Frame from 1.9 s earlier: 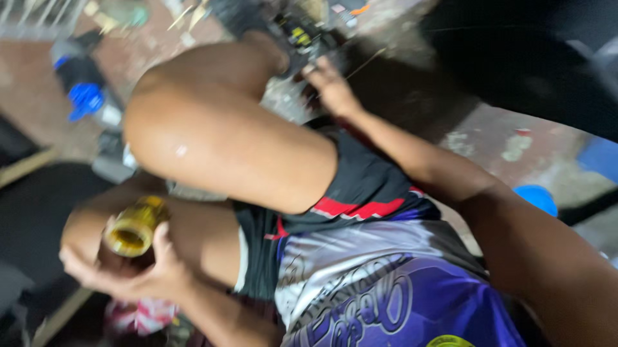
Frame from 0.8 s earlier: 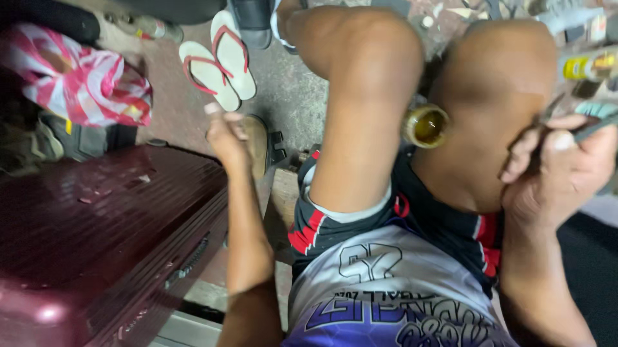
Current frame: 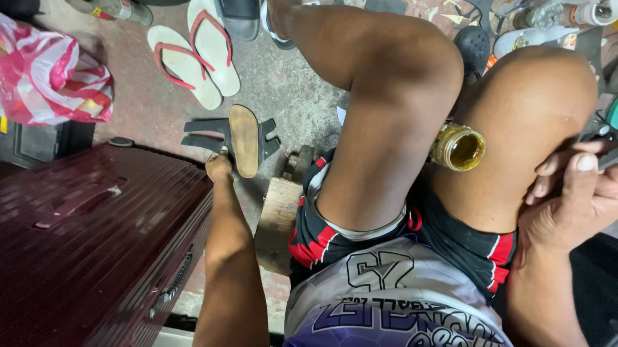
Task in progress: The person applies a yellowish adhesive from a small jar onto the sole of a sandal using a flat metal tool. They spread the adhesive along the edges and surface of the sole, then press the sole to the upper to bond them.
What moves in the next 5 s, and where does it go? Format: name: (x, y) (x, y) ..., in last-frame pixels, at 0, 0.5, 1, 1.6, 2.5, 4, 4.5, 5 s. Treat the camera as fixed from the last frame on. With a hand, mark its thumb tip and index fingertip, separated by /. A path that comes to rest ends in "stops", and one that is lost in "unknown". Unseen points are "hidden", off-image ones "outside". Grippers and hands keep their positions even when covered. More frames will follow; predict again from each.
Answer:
flat dark spreading tool: (606, 159) (602, 153) (478, 142) (543, 139) (455, 107) (544, 152) (467, 141) (480, 160)
cork-soled sandal with open straps: (242, 140) (212, 104) (239, 77) (296, 91) (283, 90) (299, 73) (291, 64) (290, 65)
left hand: (225, 133)/(225, 144) (199, 131)/(203, 128) (258, 136)/(239, 112) (327, 137)/(306, 121) (295, 124)/(300, 105) (339, 146)/(312, 124) (329, 145)/(306, 119) (327, 148)/(314, 123)
right hand: (588, 157)/(575, 157) (598, 152)/(575, 153) (452, 168)/(450, 143) (520, 161)/(557, 149) (480, 151)/(463, 102) (559, 160)/(579, 138) (475, 131)/(472, 121) (503, 165)/(491, 147)

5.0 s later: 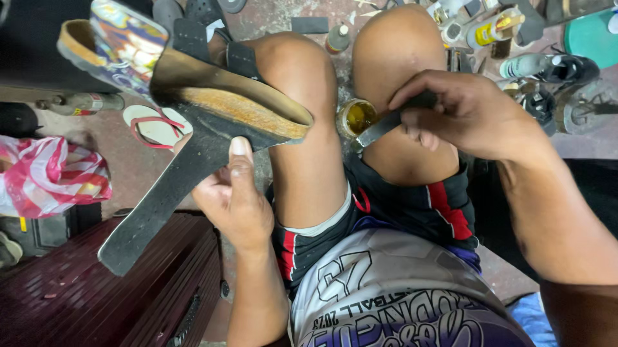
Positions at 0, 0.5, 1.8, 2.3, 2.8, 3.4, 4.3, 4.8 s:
flat dark spreading tool: (391, 120) (483, 90) (283, 94) (292, 109) (299, 102) (295, 109) (321, 94) (303, 95)
cork-soled sandal with open straps: (188, 92) (198, 100) (200, 92) (196, 91) (196, 90) (196, 88) (205, 85) (204, 88)
left hand: (240, 145)/(224, 129) (243, 142)/(241, 143) (241, 136)/(241, 127) (240, 134)/(238, 121) (240, 133)/(234, 118) (241, 132)/(242, 121) (242, 131)/(246, 129) (242, 132)/(239, 122)
right hand: (410, 118)/(395, 107) (551, 74)/(513, 70) (275, 112)/(282, 100) (277, 119)/(280, 108) (279, 113)/(287, 102) (277, 119)/(281, 103) (326, 106)/(312, 95) (314, 106)/(292, 97)

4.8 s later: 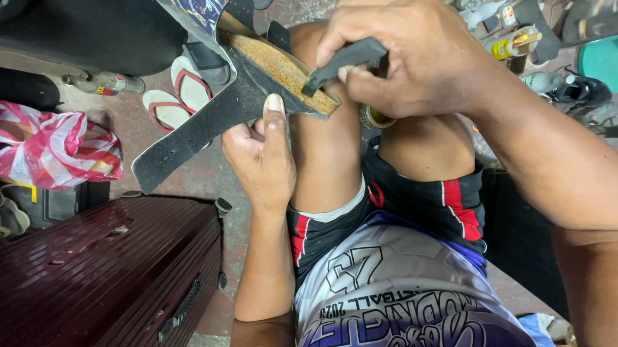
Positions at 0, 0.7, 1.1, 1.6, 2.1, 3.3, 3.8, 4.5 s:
flat dark spreading tool: (343, 61) (349, 55) (341, 64) (456, 54) (387, 103) (338, 89) (334, 78) (336, 70)
left hand: (273, 101)/(270, 93) (271, 103)/(270, 96) (272, 103)/(273, 96) (265, 109)/(258, 94) (268, 109)/(261, 95) (273, 101)/(267, 106) (272, 100)/(266, 93) (264, 100)/(237, 75)
right hand: (353, 74)/(332, 61) (351, 73)/(334, 53) (349, 76)/(332, 64) (458, 53)/(462, 40) (382, 119)/(379, 100) (344, 97)/(345, 74) (333, 88)/(334, 62) (353, 75)/(348, 64)

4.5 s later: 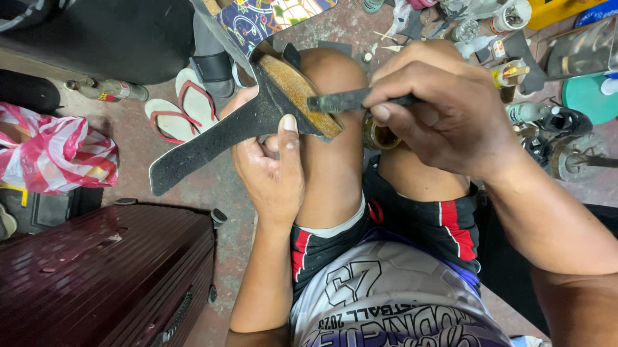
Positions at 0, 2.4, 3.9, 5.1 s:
flat dark spreading tool: (359, 99) hidden (470, 75) (354, 89)
cork-soled sandal with open straps: (266, 72) (262, 86) (265, 63) (263, 67)
left hand: (285, 120)/(263, 96) (272, 124)/(256, 109) (284, 115)/(258, 84) (282, 115)/(257, 83)

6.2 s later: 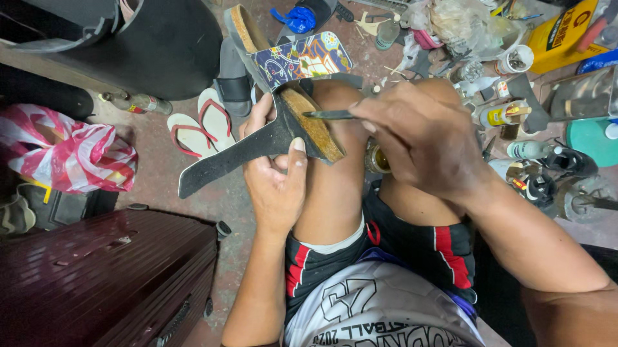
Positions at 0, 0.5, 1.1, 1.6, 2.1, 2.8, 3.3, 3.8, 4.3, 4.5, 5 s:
flat dark spreading tool: (340, 115) (318, 114) (330, 116) (308, 105) (305, 98) (330, 108) (308, 100) (322, 121) (340, 123) (339, 142) (344, 141)
cork-soled sandal with open straps: (285, 98) (285, 98) (282, 98) (285, 97) (284, 97) (279, 101) (280, 101) (271, 102) (292, 95) (297, 94) (299, 96)
left hand: (299, 144)/(267, 99) (300, 142)/(269, 99) (298, 144)/(270, 103) (301, 145)/(275, 103) (297, 146)/(258, 99) (295, 148)/(254, 101) (298, 149)/(255, 101) (291, 148)/(250, 98) (301, 139)/(264, 93) (304, 137)/(267, 89) (306, 136)/(271, 90)
right hand: (371, 127)/(359, 106) (355, 137)/(334, 110) (380, 131)/(338, 99) (353, 123)/(320, 90) (344, 114)/(318, 84) (345, 109)/(333, 97) (331, 105)/(323, 89) (345, 132)/(331, 111) (365, 133)/(346, 113) (372, 148)/(348, 129) (374, 140)/(352, 128)

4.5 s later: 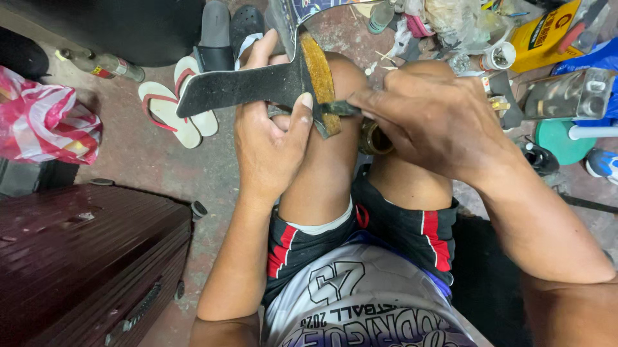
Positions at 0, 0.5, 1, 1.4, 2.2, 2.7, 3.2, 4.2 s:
flat dark spreading tool: (344, 108) (351, 105) (350, 113) (351, 109) (346, 119) (388, 94) (366, 109) (347, 133)
cork-soled sandal with open straps: (301, 50) (304, 52) (304, 51) (304, 50) (300, 52) (281, 68) (300, 59) (304, 60)
left hand: (305, 101)/(269, 41) (308, 100)/(274, 41) (308, 99)/(273, 43) (307, 99)/(273, 44) (303, 101)/(270, 46) (281, 111)/(249, 61) (303, 104)/(275, 55) (309, 98)/(280, 51)
right hand: (377, 117)/(356, 94) (382, 107)/(362, 91) (378, 121)/(365, 102) (383, 118)/(367, 97) (371, 118)/(361, 101) (394, 115)/(391, 79) (374, 128)/(369, 98) (366, 150)/(362, 125)

